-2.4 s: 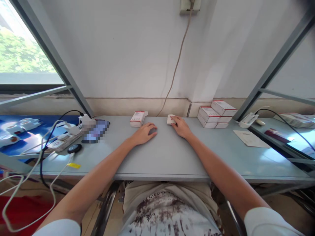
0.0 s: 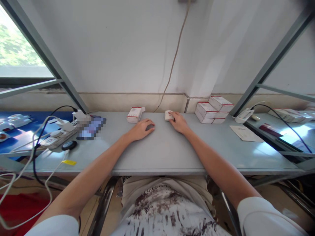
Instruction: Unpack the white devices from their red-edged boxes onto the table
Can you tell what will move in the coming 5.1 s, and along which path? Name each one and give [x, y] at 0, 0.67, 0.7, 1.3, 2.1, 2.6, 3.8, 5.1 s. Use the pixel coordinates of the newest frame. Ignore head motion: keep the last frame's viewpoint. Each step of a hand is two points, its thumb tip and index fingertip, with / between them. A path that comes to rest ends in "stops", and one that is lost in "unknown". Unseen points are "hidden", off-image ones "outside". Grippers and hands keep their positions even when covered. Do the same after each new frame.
white box with red edges: [220, 103] [220, 103] [220, 103] [220, 103] [220, 103] [220, 103] [218, 102] [159, 110]
left hand: [155, 128]/[155, 126] [155, 128]/[155, 126] [155, 128]/[155, 127] [155, 128]/[155, 126] [155, 128]/[155, 126] [155, 128]/[155, 127] [155, 129]/[155, 127] [149, 111]/[157, 118]
right hand: [171, 119]/[168, 113] [171, 120]/[168, 113] [171, 120]/[168, 113] [171, 120]/[168, 113] [171, 120]/[168, 113] [171, 119]/[169, 112] [211, 105]/[220, 101] [163, 120]/[168, 106]

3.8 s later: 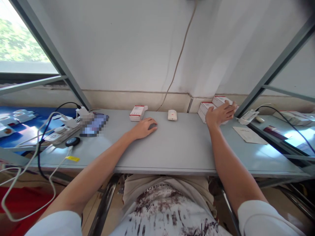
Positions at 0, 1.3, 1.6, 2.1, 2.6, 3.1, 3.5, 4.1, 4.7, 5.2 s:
white box with red edges: [222, 102] [163, 109] [155, 116] [161, 123] [161, 124] [161, 124] [161, 124] [158, 121] [159, 122] [160, 123]
left hand: [157, 127]/[158, 126] [152, 110]/[159, 117] [154, 111]/[155, 112] [162, 120]/[161, 115] [162, 120]/[161, 116] [162, 121]/[162, 116] [162, 120]/[162, 116] [159, 116]/[158, 115] [159, 118]/[160, 114] [161, 120]/[160, 115]
right hand: [215, 105]/[225, 101] [166, 119]/[171, 105] [160, 125]/[163, 111] [169, 114]/[166, 115] [176, 109]/[174, 113] [169, 114]/[169, 115] [173, 115]/[169, 115] [171, 122]/[163, 113] [169, 125]/[163, 106] [166, 127]/[161, 111]

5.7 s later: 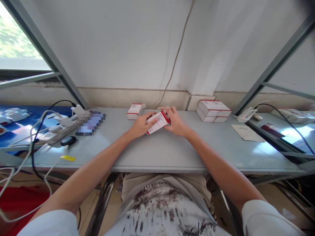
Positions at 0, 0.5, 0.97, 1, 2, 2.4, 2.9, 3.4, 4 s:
left hand: [158, 119]/[158, 114] [158, 119]/[158, 114] [159, 120]/[159, 114] [159, 120]/[159, 114] [160, 120]/[160, 115] [160, 120]/[160, 115] [159, 119]/[160, 114] [157, 118]/[156, 113] [158, 127]/[159, 116]
right hand: [165, 125]/[160, 109] [165, 120]/[159, 109] [164, 113]/[161, 113] [164, 113]/[161, 113] [166, 112]/[168, 116] [175, 105]/[176, 111] [170, 107]/[167, 112] [177, 105]/[173, 111] [182, 105]/[180, 109]

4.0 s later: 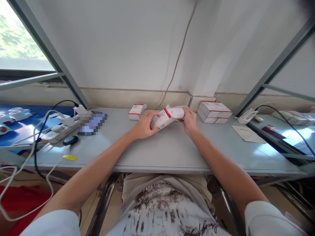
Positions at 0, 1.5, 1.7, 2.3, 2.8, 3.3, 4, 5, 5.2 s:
white box with red edges: [161, 119] [147, 110] stops
white device: [177, 113] [179, 111] [179, 111] [179, 112] [178, 111] [178, 111] [178, 112] [160, 118] [159, 118]
clear plastic bag: [178, 113] [180, 111] [180, 111] [180, 112] [179, 111] [179, 111] [179, 112] [163, 118] [164, 117]
left hand: [159, 128]/[160, 117] [145, 118]/[148, 112] [142, 119]/[147, 112] [137, 119]/[144, 112] [138, 118]/[144, 113] [139, 118]/[144, 113] [141, 118]/[145, 110] [162, 126]/[160, 113] [161, 126]/[159, 112]
right hand: [183, 106]/[181, 110] [188, 105]/[185, 108] [188, 105]/[185, 108] [188, 105]/[185, 108] [188, 105]/[185, 108] [188, 104]/[185, 108] [187, 105]/[184, 109] [169, 111]/[169, 115] [168, 114]/[171, 114]

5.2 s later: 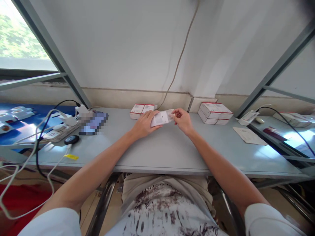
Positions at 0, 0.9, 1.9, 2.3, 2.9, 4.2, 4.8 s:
white device: [159, 119] [157, 117] [185, 107] [185, 112] [184, 117] stops
clear plastic bag: [164, 117] [161, 117] [164, 122] [163, 126] [162, 128] [159, 134] hidden
left hand: [161, 126]/[160, 113] [159, 123]/[157, 110] [156, 124]/[159, 117] [161, 129]/[160, 120] [159, 127]/[160, 127] [166, 136]/[170, 129] [165, 134]/[170, 127]
right hand: [169, 114]/[172, 115] [165, 116]/[166, 121] [196, 105]/[194, 109] unknown

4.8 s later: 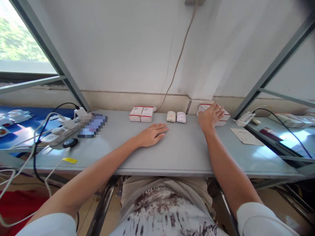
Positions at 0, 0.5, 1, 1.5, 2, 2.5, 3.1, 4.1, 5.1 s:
white box with red edges: [206, 109] [207, 110] [205, 106] [175, 107] [159, 111] [161, 120] [162, 123] [161, 120] [159, 119]
left hand: [165, 136]/[170, 129] [165, 136]/[169, 130] [165, 135]/[166, 131] [163, 127]/[163, 123] [156, 114]/[154, 118] [157, 114]/[158, 116] [157, 116]/[159, 118] [154, 112]/[157, 115] [153, 111]/[154, 119]
right hand: [203, 111]/[214, 103] [204, 113]/[210, 109] [200, 112]/[205, 104] [173, 116]/[178, 102] [159, 126]/[160, 109] [170, 114]/[168, 107] [175, 109]/[167, 113] [172, 110]/[169, 112] [172, 114]/[167, 111]

